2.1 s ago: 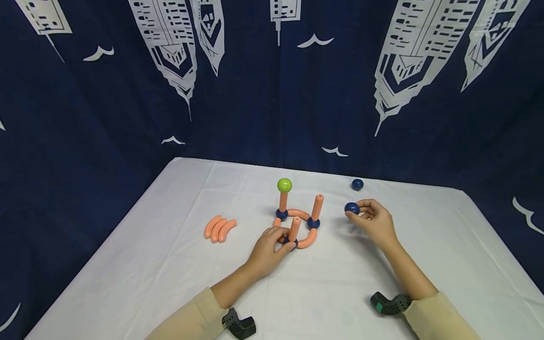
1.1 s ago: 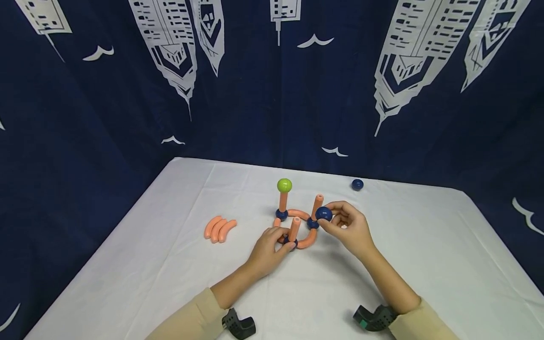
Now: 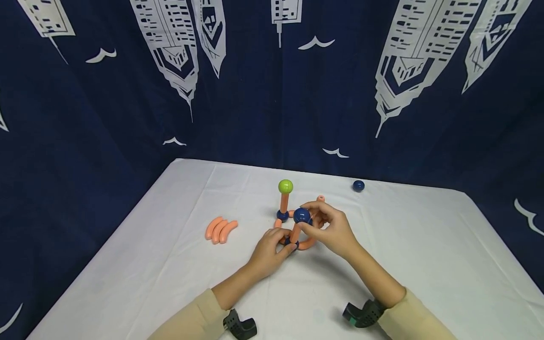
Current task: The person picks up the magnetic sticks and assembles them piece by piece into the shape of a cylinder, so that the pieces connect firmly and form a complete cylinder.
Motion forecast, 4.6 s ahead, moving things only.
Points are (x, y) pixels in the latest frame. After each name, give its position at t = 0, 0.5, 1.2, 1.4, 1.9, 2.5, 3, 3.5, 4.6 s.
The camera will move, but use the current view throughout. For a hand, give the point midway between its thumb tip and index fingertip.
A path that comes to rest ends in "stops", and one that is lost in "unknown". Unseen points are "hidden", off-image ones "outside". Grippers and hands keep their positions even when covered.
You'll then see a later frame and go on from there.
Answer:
left hand: (301, 241) (301, 240) (300, 240) (300, 240) (300, 238) (299, 237) (295, 237) (262, 227) (240, 227)
right hand: (307, 218) (326, 218) (316, 221) (317, 222) (322, 227) stops

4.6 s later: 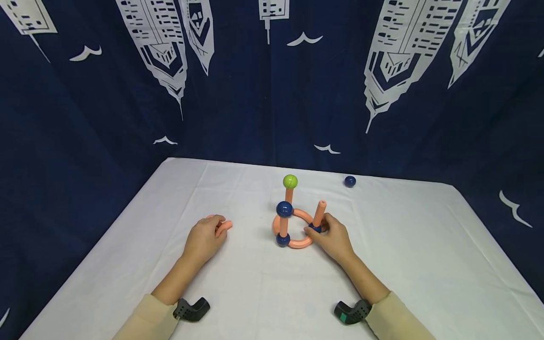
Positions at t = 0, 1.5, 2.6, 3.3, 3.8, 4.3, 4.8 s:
curved peach magnetic stick: (224, 228) (246, 209) (271, 187) (276, 190) stops
left hand: (232, 225) (259, 208) (282, 187) (287, 186) (289, 186) (278, 198) (291, 237)

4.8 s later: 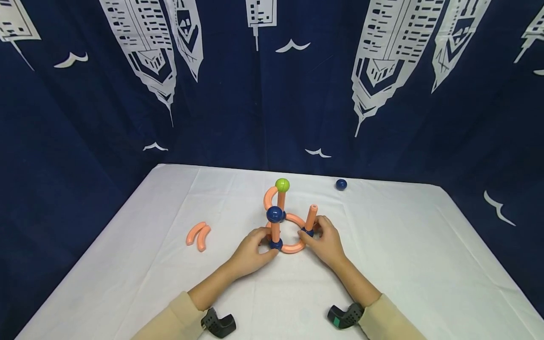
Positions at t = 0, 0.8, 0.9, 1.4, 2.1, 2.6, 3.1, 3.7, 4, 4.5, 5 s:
blue magnetic ball: (275, 214) (264, 205) (263, 203) (261, 198) (260, 196) stops
curved peach magnetic stick: (269, 195) (269, 189) (270, 187) (273, 185) (280, 189) stops
left hand: (283, 241) (274, 234) (273, 232) (268, 228) (269, 226) (275, 220) stops
right hand: (309, 229) (305, 236) (305, 237) (301, 243) (290, 254) (293, 251) (297, 250) (332, 220) (342, 205) (349, 186) (348, 185)

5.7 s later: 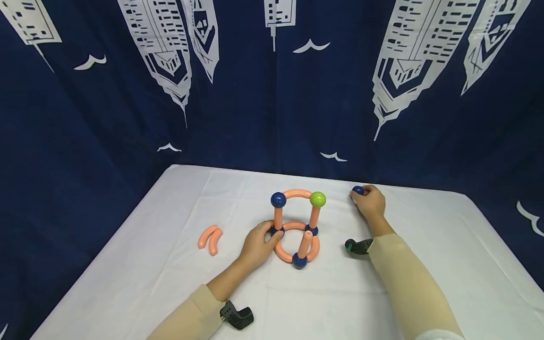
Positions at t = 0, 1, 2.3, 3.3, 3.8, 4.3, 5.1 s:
blue magnetic ball: (358, 192) (363, 195) (356, 202) (325, 220) (314, 227) (312, 230) (302, 234)
right hand: (364, 191) (368, 194) (359, 201) (330, 221) (318, 228) (310, 241) (299, 259)

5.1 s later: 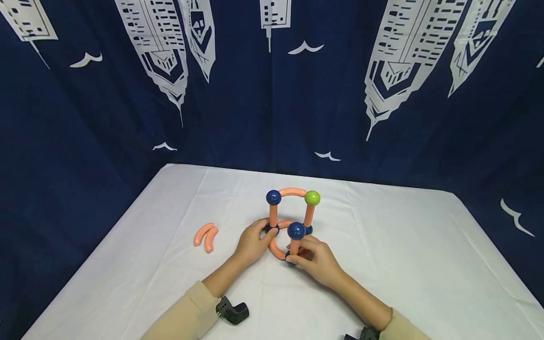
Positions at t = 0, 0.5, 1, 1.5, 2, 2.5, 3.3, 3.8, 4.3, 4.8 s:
blue magnetic ball: (274, 197) (273, 197) (279, 194) (285, 191) stops
curved peach magnetic stick: (292, 191) (293, 191) (299, 191) (305, 190) stops
curved peach magnetic stick: (209, 238) (209, 238) (209, 238) (209, 238) (209, 238) (209, 238) (210, 235) (211, 234) (215, 237) (238, 228)
left hand: (282, 225) (282, 225) (287, 222) (290, 219) (290, 219) (283, 221) (228, 228) (219, 232) (226, 234) (248, 225)

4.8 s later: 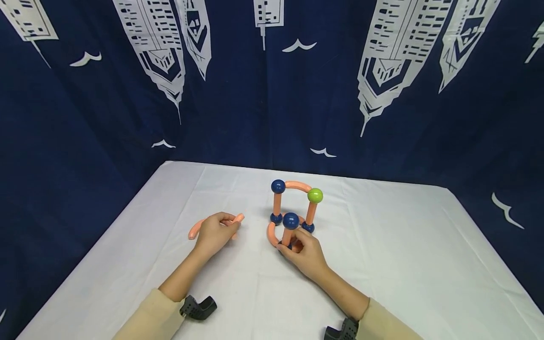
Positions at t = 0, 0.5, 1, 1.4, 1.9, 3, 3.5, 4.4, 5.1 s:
magnetic stick frame with ring base: (292, 218) (291, 218) (292, 218) (292, 218) (293, 218) (293, 218) (293, 218) (283, 212) (282, 213)
blue magnetic ball: (278, 186) (278, 186) (278, 186) (278, 186) (278, 186) (278, 186) (278, 186) (289, 180) (290, 179)
blue magnetic ball: (291, 221) (291, 221) (291, 221) (291, 221) (291, 221) (291, 221) (291, 221) (261, 196) (263, 195)
curved peach magnetic stick: (234, 223) (255, 204) (264, 198) (268, 197) (273, 198) (273, 199) (274, 201) (272, 184) (273, 182)
left hand: (244, 220) (265, 204) (274, 197) (277, 197) (282, 197) (282, 197) (280, 227) (271, 222) (270, 221)
right hand: (287, 244) (286, 245) (287, 244) (287, 245) (287, 246) (314, 224) (311, 219) (299, 230) (296, 232)

